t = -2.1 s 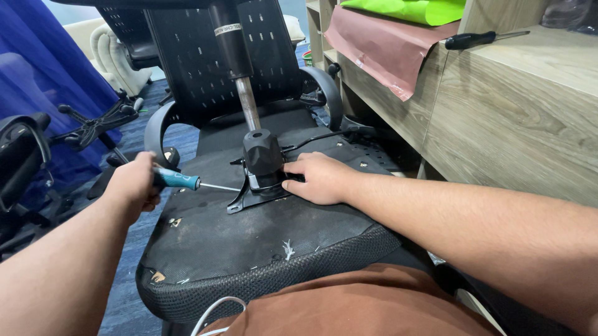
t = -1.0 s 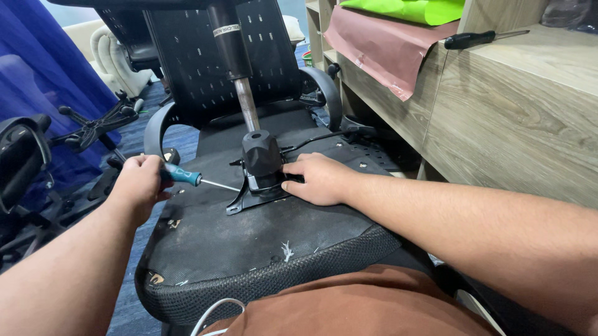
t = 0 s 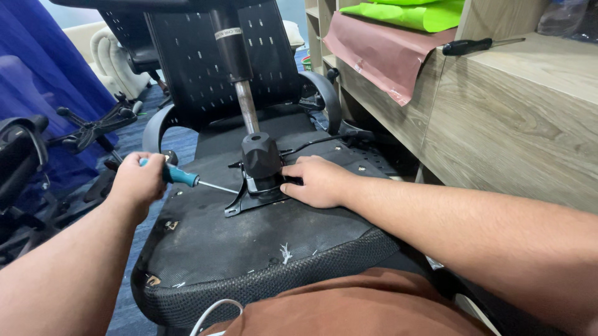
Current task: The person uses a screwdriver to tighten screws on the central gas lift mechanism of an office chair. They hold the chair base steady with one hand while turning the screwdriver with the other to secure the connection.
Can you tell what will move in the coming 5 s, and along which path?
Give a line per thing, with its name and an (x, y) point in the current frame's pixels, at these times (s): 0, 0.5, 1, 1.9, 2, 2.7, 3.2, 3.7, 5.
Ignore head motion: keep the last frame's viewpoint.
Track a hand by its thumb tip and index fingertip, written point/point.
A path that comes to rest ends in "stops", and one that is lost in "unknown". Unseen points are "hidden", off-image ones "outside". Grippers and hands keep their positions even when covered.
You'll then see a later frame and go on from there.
left hand: (164, 154)/(162, 158) (165, 156)/(169, 167) (163, 161)/(167, 168) (168, 168)/(166, 181) (166, 162)/(170, 175) (157, 164)/(165, 180) (166, 168)/(160, 194) (165, 174)/(170, 187) (160, 163)/(163, 186)

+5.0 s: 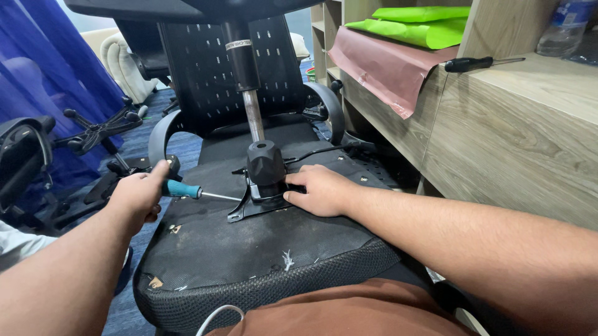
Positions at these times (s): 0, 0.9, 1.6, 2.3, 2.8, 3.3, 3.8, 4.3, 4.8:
teal and grey screwdriver: (186, 190) (185, 198) (185, 197) (185, 180) (177, 124) (299, 141) (322, 126) (329, 133) (341, 148)
left hand: (163, 167)/(165, 189) (167, 178)/(161, 204) (167, 184)/(166, 200) (152, 154)/(145, 169) (146, 95)/(133, 94) (312, 174)/(308, 153) (282, 167)/(256, 128) (283, 188)/(261, 160) (285, 191)/(262, 159)
right hand: (287, 198)/(285, 182) (287, 197)/(284, 181) (287, 198)/(286, 181) (287, 197)/(285, 181) (288, 190)/(285, 179) (288, 171)/(295, 119) (308, 131)/(318, 121) (316, 131)/(317, 137) (333, 138)/(331, 153)

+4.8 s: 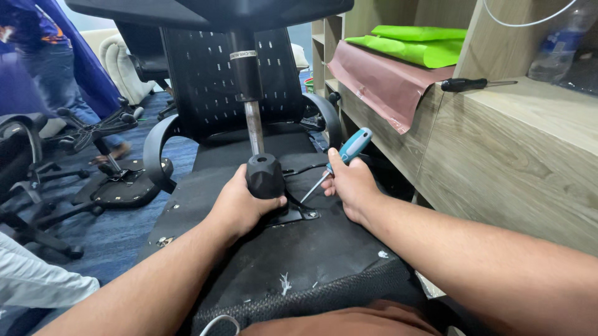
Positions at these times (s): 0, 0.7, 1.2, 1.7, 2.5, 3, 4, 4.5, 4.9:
teal and grey screwdriver: (339, 160) (327, 153) (328, 150) (331, 157) stops
left hand: (284, 202)/(262, 170) (284, 205)/(264, 171) (291, 188)/(250, 160) (289, 184)/(268, 136) (331, 219)/(316, 191) (336, 214)/(308, 192) stops
right hand: (332, 150)/(329, 165) (318, 146)/(319, 161) (318, 150)/(356, 112) (332, 136)/(357, 119) (344, 134)/(360, 110) (346, 136)/(363, 111) (332, 136)/(358, 116) (338, 137)/(361, 118) (336, 130)/(360, 115)

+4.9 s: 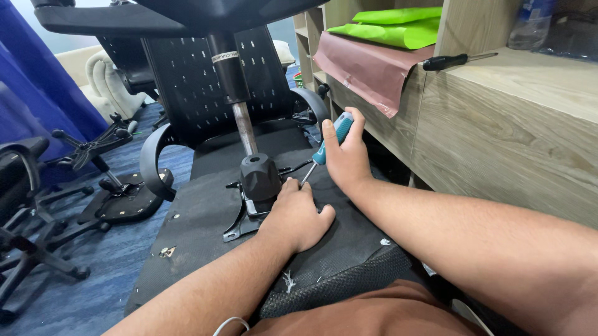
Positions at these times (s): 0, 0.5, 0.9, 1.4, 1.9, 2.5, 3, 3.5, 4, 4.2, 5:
teal and grey screwdriver: (323, 152) (321, 150) (320, 150) (314, 143) (309, 141) (315, 146) stops
left hand: (329, 207)/(303, 188) (328, 209)/(301, 187) (328, 208)/(302, 188) (329, 205)/(305, 186) (330, 207)/(306, 193) (328, 208)/(305, 201) (329, 206)/(299, 181) (328, 206)/(298, 181) (328, 208)/(303, 194) (328, 208)/(301, 192) (327, 209)/(305, 199)
right hand: (325, 124)/(348, 108) (326, 127)/(347, 105) (326, 127)/(346, 105) (311, 122)/(332, 100) (302, 116)/(323, 101) (313, 123)/(331, 103) (317, 123)/(336, 100) (319, 123)/(330, 91) (322, 128)/(333, 91) (313, 129)/(334, 102) (312, 127)/(333, 101)

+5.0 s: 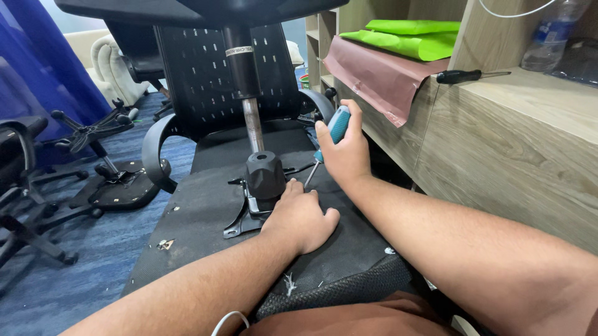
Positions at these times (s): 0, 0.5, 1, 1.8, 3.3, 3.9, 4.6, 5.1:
right hand: (322, 129)/(345, 104) (321, 130)/(345, 102) (333, 129)/(350, 106) (333, 131)/(348, 111) (331, 128)/(350, 112) (351, 128)/(352, 107) (336, 133)/(350, 117) (345, 129)/(349, 117)

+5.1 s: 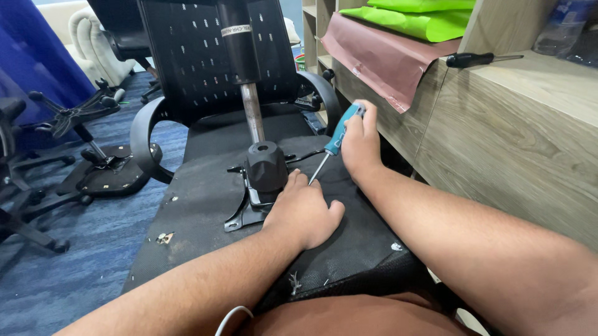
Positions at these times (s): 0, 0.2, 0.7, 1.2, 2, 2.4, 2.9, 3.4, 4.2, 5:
right hand: (350, 117)/(353, 103) (333, 118)/(354, 103) (341, 117)/(361, 98) (350, 123)/(362, 100) (350, 114)/(364, 98) (348, 113)/(367, 98) (354, 115)/(366, 103) (362, 113)/(362, 93) (360, 115)/(363, 98) (365, 112)/(364, 102)

